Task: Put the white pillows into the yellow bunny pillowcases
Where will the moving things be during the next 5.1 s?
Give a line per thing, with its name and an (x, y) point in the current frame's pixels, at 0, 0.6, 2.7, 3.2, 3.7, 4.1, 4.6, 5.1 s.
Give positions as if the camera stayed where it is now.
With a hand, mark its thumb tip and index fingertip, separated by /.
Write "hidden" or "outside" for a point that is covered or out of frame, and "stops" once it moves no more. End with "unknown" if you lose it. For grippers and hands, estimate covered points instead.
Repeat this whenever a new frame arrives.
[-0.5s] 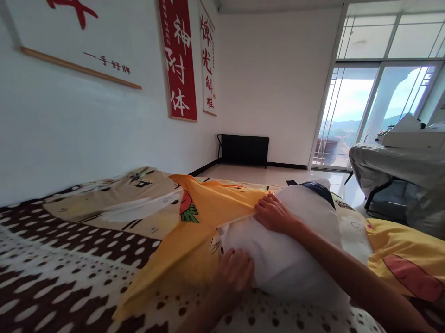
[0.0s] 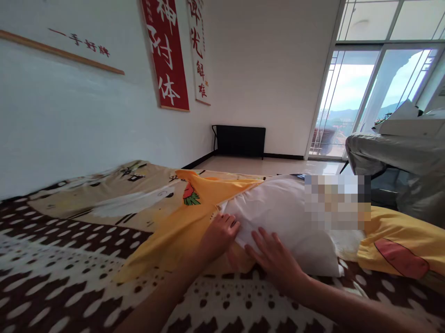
white pillow: (282, 222) (281, 207) (317, 244) (286, 182) (277, 233) (268, 232) (284, 234) (298, 271)
yellow bunny pillowcase: (188, 217) (196, 208) (183, 232) (283, 132) (265, 180) (265, 180) (267, 175) (283, 188)
left hand: (235, 231)/(235, 232) (254, 227)/(253, 223) (274, 221)/(269, 226) unknown
right hand: (259, 261)/(248, 245) (260, 216)/(252, 218) (312, 166)/(306, 156) (256, 192)/(234, 182) (287, 184)/(285, 174) (285, 171)/(276, 162) (323, 165)/(317, 167) unknown

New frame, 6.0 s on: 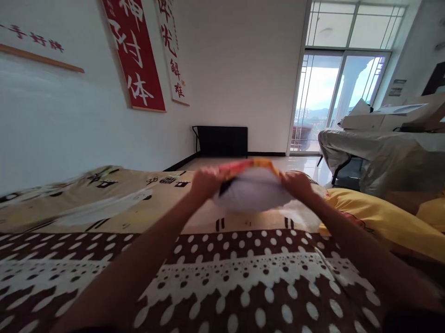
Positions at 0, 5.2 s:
white pillow: (252, 192) (259, 213)
yellow bunny pillowcase: (250, 168) (242, 176)
right hand: (287, 189)/(281, 183) (304, 182)/(301, 187)

